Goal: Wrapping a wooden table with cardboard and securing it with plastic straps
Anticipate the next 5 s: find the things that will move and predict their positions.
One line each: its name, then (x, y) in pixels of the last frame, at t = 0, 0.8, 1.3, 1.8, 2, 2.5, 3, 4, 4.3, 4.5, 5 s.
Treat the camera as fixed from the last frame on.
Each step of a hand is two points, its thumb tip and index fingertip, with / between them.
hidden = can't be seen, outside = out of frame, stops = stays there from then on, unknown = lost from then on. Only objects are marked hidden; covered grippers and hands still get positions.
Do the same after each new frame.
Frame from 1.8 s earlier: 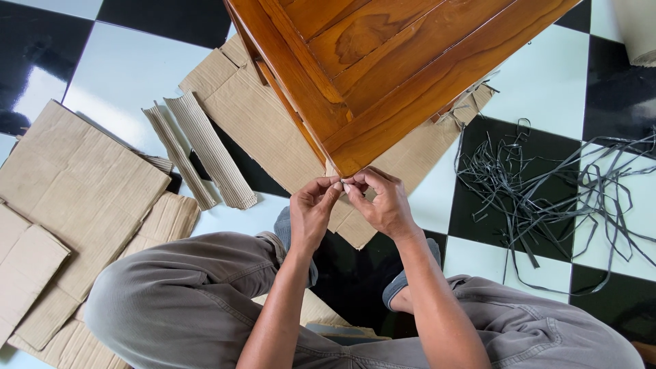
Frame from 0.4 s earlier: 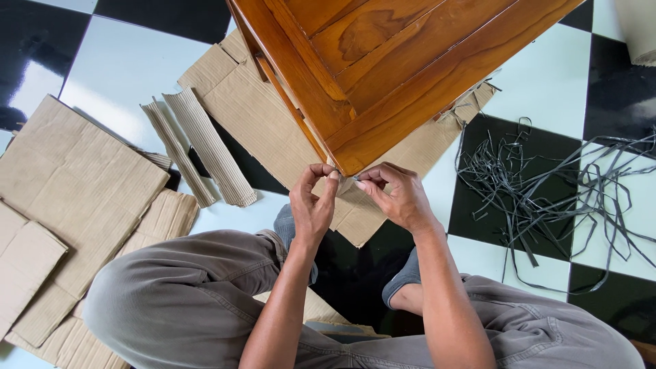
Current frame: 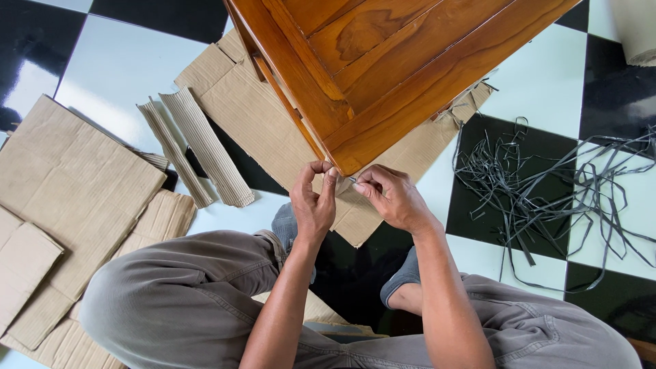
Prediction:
black plastic strap: hidden hidden hidden hidden hidden hidden (474, 168) (431, 190) (384, 213) (379, 211) (378, 201)
left hand: (335, 168)/(335, 172) (343, 187)/(322, 153) (346, 181)/(319, 152) (347, 203)/(318, 188) (360, 224)/(347, 211) (386, 247)/(377, 226) (378, 254)/(374, 231) (389, 216)/(385, 212) (382, 209)/(381, 212) (367, 198)/(366, 205) (351, 191)/(351, 199)
right hand: (355, 184)/(358, 189) (351, 186)/(353, 190) (347, 194)/(351, 196) (373, 202)/(374, 206) (395, 204)/(395, 204) (451, 209)/(457, 209) (466, 181)/(472, 173) (417, 194)/(416, 195) (385, 218)/(384, 218) (387, 217)/(388, 217) (424, 204)/(424, 203)

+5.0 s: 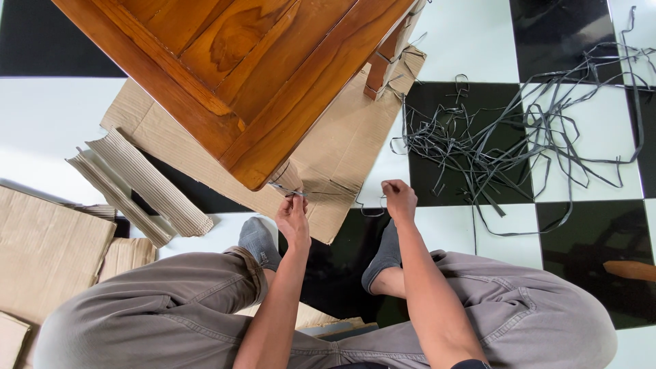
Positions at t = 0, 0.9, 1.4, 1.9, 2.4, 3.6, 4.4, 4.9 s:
black plastic strap: (333, 194) (311, 189) (294, 173) (301, 178) (301, 180) (295, 185) (289, 193) (289, 194)
left hand: (300, 190)/(301, 198) (289, 196)/(294, 203) (262, 169)/(275, 173) (272, 158)/(274, 155) (268, 156)/(264, 146) (271, 188)/(274, 190) (289, 196)/(289, 196) (294, 198)/(293, 203)
right hand: (383, 185)/(383, 184) (330, 186)/(329, 186) (311, 155)/(310, 159) (303, 165)/(303, 170) (304, 164)/(306, 167) (311, 165)/(314, 174) (292, 198)/(292, 205) (289, 209)/(292, 217)

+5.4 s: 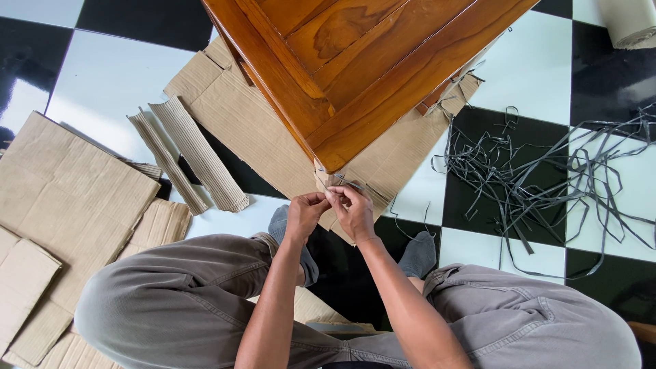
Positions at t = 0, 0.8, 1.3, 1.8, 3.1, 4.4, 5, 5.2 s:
left hand: (335, 202)/(333, 201) (318, 203)/(317, 201) (307, 179)/(322, 189) (322, 188)/(323, 189) (319, 195)/(316, 192) (324, 199)/(330, 197) stops
right hand: (327, 193)/(328, 191) (327, 193)/(322, 191) (327, 192)/(327, 193) (331, 191)/(334, 190) (347, 184)/(351, 187) (344, 182)/(346, 188) (354, 171)/(351, 183) (352, 176)/(351, 184)

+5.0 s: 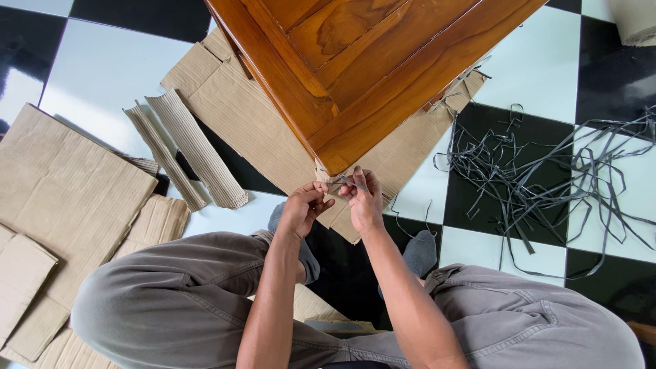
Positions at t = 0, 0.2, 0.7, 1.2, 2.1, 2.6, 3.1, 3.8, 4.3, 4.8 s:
left hand: (322, 190)/(327, 188) (326, 193)/(330, 192) (330, 196)/(336, 190) (333, 201)/(339, 200) (330, 187)/(317, 188) (326, 194)/(329, 195) (318, 178)/(328, 186) (328, 184)/(331, 184) (328, 185)/(331, 186) (326, 187)/(329, 190)
right hand: (357, 166)/(354, 178) (354, 171)/(353, 179) (343, 188)/(341, 189) (334, 185)/(336, 193) (334, 189)/(333, 185) (335, 185)/(328, 183) (335, 186)/(329, 183) (335, 185)/(338, 185) (335, 185)/(330, 184) (335, 187)/(330, 183)

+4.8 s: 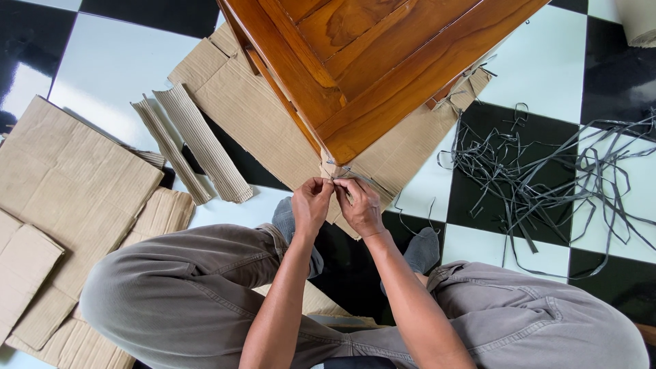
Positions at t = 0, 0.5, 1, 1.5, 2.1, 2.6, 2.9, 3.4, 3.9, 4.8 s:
black plastic strap: (414, 232) (414, 232) (414, 232) (414, 232) (414, 232) (414, 232) (414, 232) (406, 204) (403, 205) (358, 198)
left hand: (329, 185)/(332, 189) (329, 189)/(331, 184) (330, 186)/(331, 181) (329, 184)/(330, 181) (325, 182)/(326, 179) (341, 187)/(336, 188) (339, 188)/(336, 191) (342, 194)/(340, 195) (355, 211)/(355, 210) (343, 196)/(344, 202)
right hand: (338, 185)/(333, 182) (337, 185)/(334, 183) (339, 183)/(335, 181) (338, 183)/(336, 182) (345, 186)/(349, 188) (342, 198)/(340, 198) (343, 204)/(340, 204) (397, 207)/(403, 201) (399, 203)/(396, 207) (369, 200)/(370, 204)

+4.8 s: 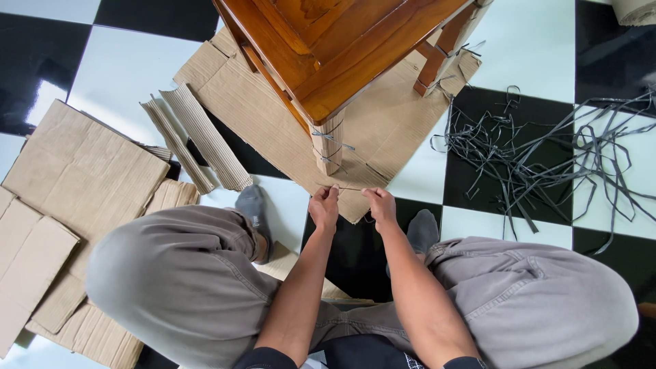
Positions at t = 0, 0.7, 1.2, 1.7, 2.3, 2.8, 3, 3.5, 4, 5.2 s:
black plastic strap: (351, 189) (344, 168) (339, 171) (333, 174) (329, 184) (326, 189) (326, 189) (326, 189) (324, 184) (318, 185)
left hand: (337, 188)/(338, 194) (312, 158)/(319, 154) (312, 160)/(320, 160) (307, 173)/(306, 172) (323, 188)/(323, 188) (329, 200)/(327, 200) (329, 201)/(328, 199) (330, 201)/(328, 199) (333, 202)/(332, 201) (321, 194)/(320, 194)
right hand: (363, 192)/(365, 196) (381, 164)/(380, 171) (340, 158)/(344, 163) (348, 167)/(350, 174) (334, 192)/(335, 194) (327, 203)/(334, 215) (324, 208)/(331, 219) (337, 197)/(338, 200) (324, 192)/(323, 189) (325, 193)/(323, 196)

